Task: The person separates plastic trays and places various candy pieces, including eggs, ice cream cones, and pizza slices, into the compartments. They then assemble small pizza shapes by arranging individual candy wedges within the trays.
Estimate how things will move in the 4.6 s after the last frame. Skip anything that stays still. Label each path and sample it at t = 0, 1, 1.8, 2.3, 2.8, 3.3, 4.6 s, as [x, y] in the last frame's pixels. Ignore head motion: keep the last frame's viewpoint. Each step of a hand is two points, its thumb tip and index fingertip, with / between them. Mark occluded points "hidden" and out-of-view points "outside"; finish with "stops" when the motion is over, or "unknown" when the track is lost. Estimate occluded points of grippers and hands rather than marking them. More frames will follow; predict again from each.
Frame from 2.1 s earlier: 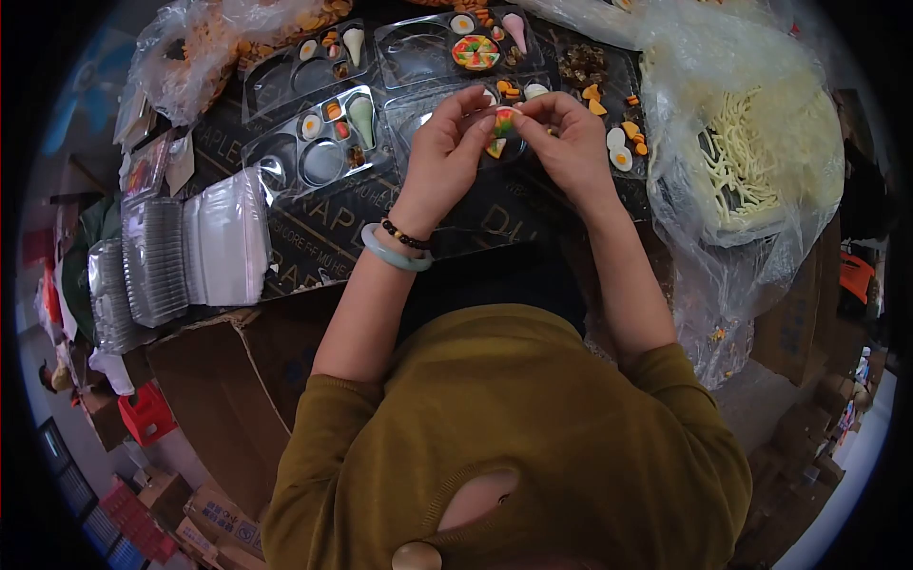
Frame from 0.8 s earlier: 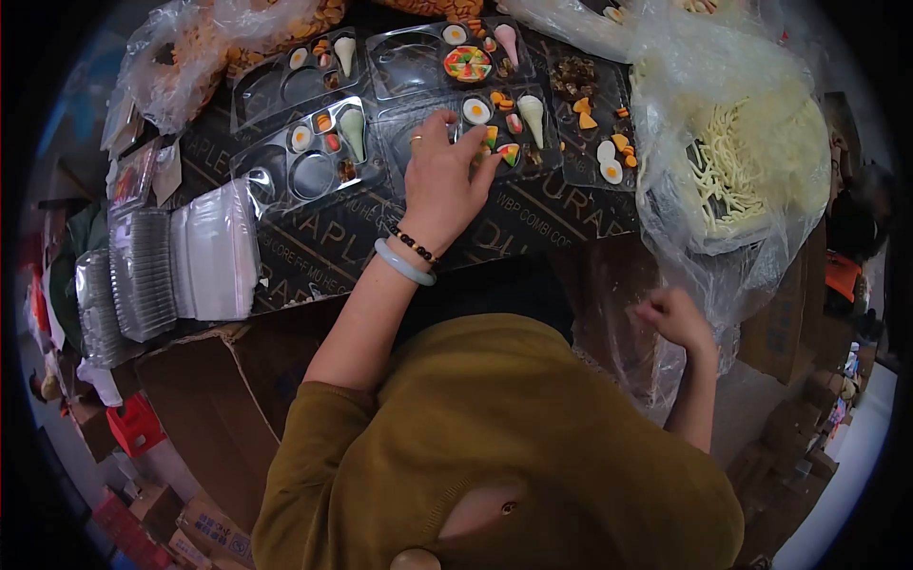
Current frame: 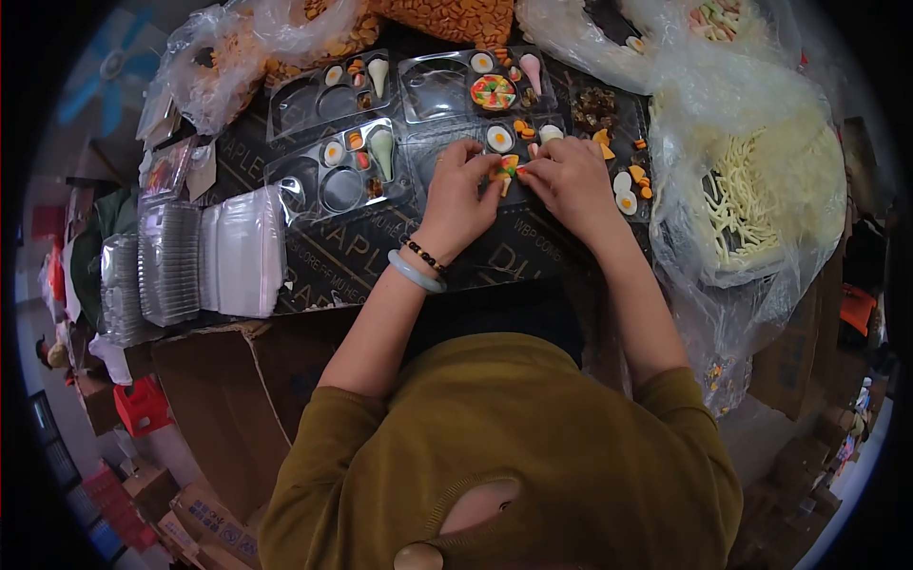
small handful of pizza slice candies: hidden hidden [203, 71] [439, 170] [472, 180] [481, 177] hidden
pizza slice candy: hidden hidden hidden [469, 156] [521, 186] stops
left hand: [497, 182]/[497, 158] [242, 62]/[240, 65] [196, 65]/[203, 54] [459, 159]/[466, 149] [499, 181]/[490, 180] [499, 184]/[497, 154] [509, 189]/[507, 167]
right hand: [530, 177]/[533, 167] [520, 186]/[516, 172] [518, 187]/[515, 174] [483, 167]/[480, 148] [534, 198]/[527, 184] [531, 199]/[525, 182] [536, 193]/[535, 184]

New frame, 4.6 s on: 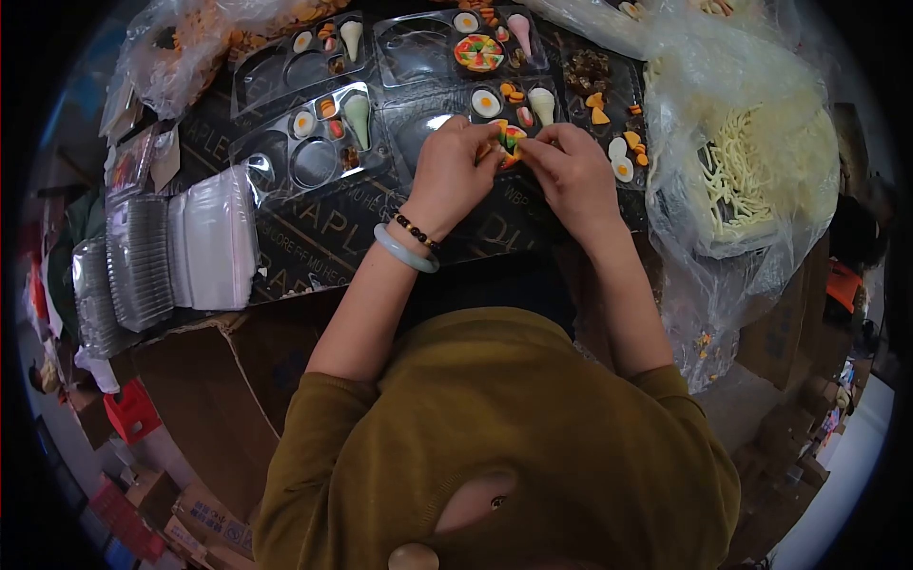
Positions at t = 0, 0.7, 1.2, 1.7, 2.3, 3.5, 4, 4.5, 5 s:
small handful of pizza slice candies: hidden hidden hidden [469, 141] [470, 140] [273, 189] [268, 188] [273, 183] [277, 179]
left hand: [499, 154]/[497, 130] [498, 154]/[497, 133] [499, 155]/[497, 133] [491, 154]/[483, 128] [496, 152]/[483, 130] [285, 188]/[277, 160] [279, 189]/[275, 162] [295, 165]/[291, 166] [288, 175]/[254, 137]
right hand: [530, 159]/[528, 149] [528, 152]/[527, 142] [520, 151]/[523, 140] [535, 150]/[530, 134] [527, 167]/[525, 148] [304, 150]/[302, 140] [296, 164]/[290, 158] [314, 154]/[304, 151] [290, 158]/[284, 148]

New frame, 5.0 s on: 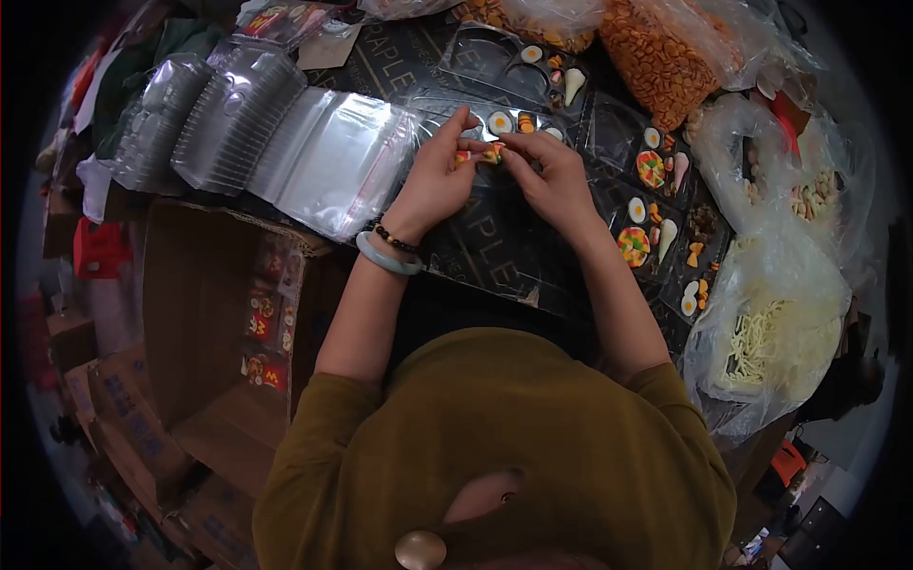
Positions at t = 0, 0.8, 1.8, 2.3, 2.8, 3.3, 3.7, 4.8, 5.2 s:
handful of pizza slice candies: hidden hidden hidden hidden outside [494, 121] [462, 165] [466, 161] [468, 160]
left hand: [477, 161]/[466, 105] [492, 179]/[503, 156] outside outside outside [489, 95]/[498, 94] [480, 144]/[480, 139] [486, 163]/[469, 161] [470, 138]/[475, 138]
right hand: [505, 155]/[501, 141] [524, 163]/[523, 158] [549, 180]/[546, 161] [563, 177]/[560, 157] [555, 147]/[555, 130] [517, 98]/[511, 92] [519, 164]/[520, 155] [517, 179]/[521, 174] [508, 171]/[511, 154]

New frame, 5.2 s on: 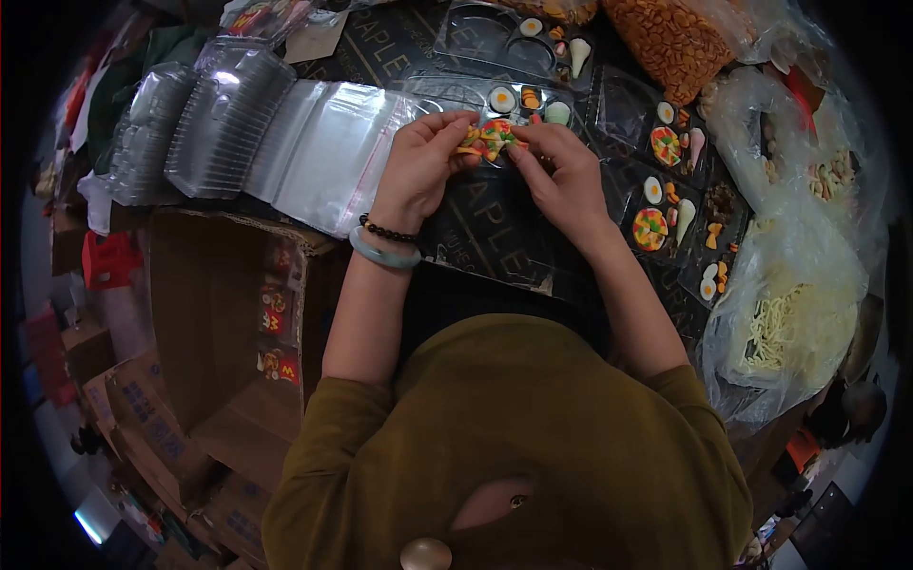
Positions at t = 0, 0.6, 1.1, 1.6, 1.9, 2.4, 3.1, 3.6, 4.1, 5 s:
handful of pizza slice candies: [469, 144] [461, 138] [464, 141] [458, 128] [454, 120] [481, 50] [503, 45] hidden hidden [492, 31]
left hand: [470, 121]/[476, 120] [466, 127]/[470, 118] [489, 140]/[470, 136] [488, 132]/[467, 133] [484, 115]/[470, 120] [507, 55]/[498, 37] [521, 55]/[519, 29] [521, 46]/[522, 38] [523, 52]/[525, 43] [500, 4]/[508, 14]
right hand: [513, 154]/[516, 135] [512, 168]/[510, 152] [518, 170]/[514, 151] [514, 185]/[516, 155] [518, 177]/[520, 154] [528, 59]/[528, 54] [517, 40]/[515, 33] [546, 51]/[548, 47] [550, 63]/[550, 59] [532, 37]/[537, 30]

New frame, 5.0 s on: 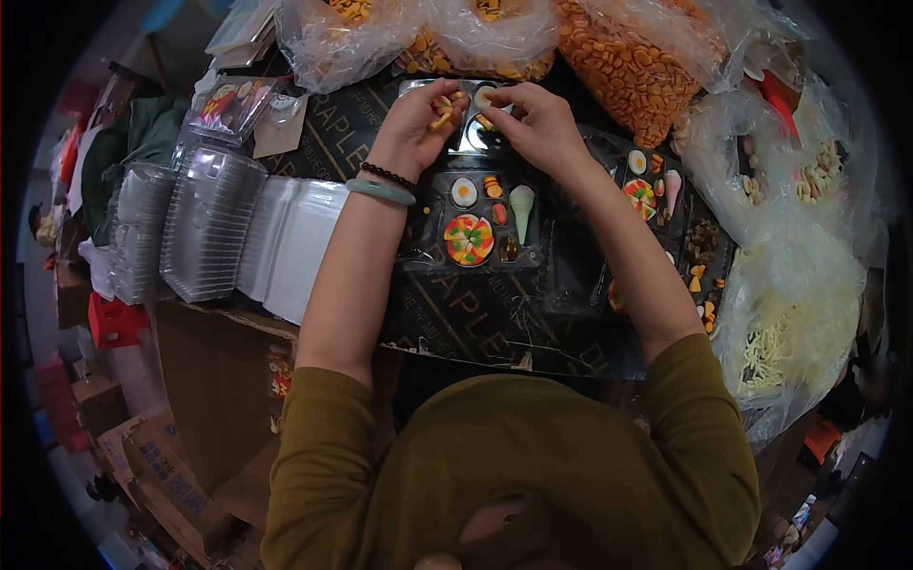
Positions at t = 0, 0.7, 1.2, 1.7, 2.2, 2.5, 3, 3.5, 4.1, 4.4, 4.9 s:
handful of pizza slice candies: [445, 110] [448, 111] [446, 134] [480, 139] [453, 126] [442, 128] hidden hidden hidden [459, 122] hidden
left hand: [450, 78]/[459, 87] [443, 102]/[442, 100] [470, 139]/[464, 132] [477, 147]/[483, 148] [456, 125]/[460, 111] [460, 130]/[456, 107] [463, 122]/[455, 119] [465, 120]/[451, 118] [469, 115]/[449, 109] [474, 130]/[459, 90] [467, 136]/[455, 122]
right hand: [484, 115]/[490, 102] [487, 166]/[488, 158] [490, 156]/[487, 148] [497, 135]/[490, 129] [487, 122]/[489, 117] [471, 125]/[475, 123] [501, 147]/[486, 137] [494, 155]/[479, 145] [487, 151]/[476, 137] [480, 131]/[471, 114] [501, 118]/[491, 107]

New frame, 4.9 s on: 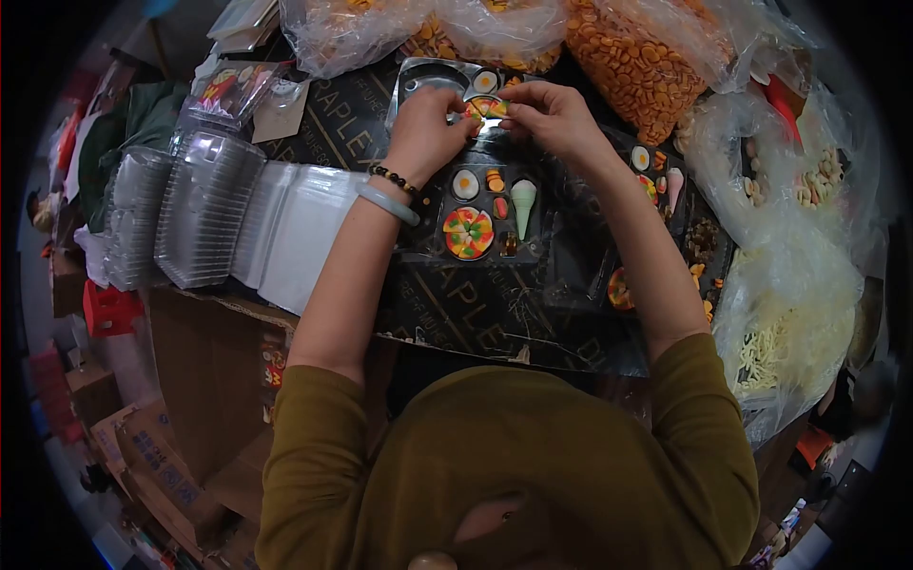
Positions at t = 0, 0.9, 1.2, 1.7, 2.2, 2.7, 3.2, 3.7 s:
pizza slice candy: hidden hidden hidden hidden [464, 105] [488, 126] [496, 131] [496, 131]
pizza slice candy: hidden hidden hidden outside [439, 88] hidden hidden hidden
left hand: [471, 125]/[459, 111] [398, 30]/[397, 25] [386, 9]/[383, 7] outside [415, 86]/[418, 79] [461, 119]/[455, 108] [426, 60]/[427, 62] outside
right hand: [506, 108]/[496, 97] [495, 126]/[501, 118] [511, 141]/[512, 134] [526, 128]/[529, 121] [476, 100]/[468, 93] [494, 139]/[500, 132] [541, 148]/[539, 128] [745, 154]/[742, 144]

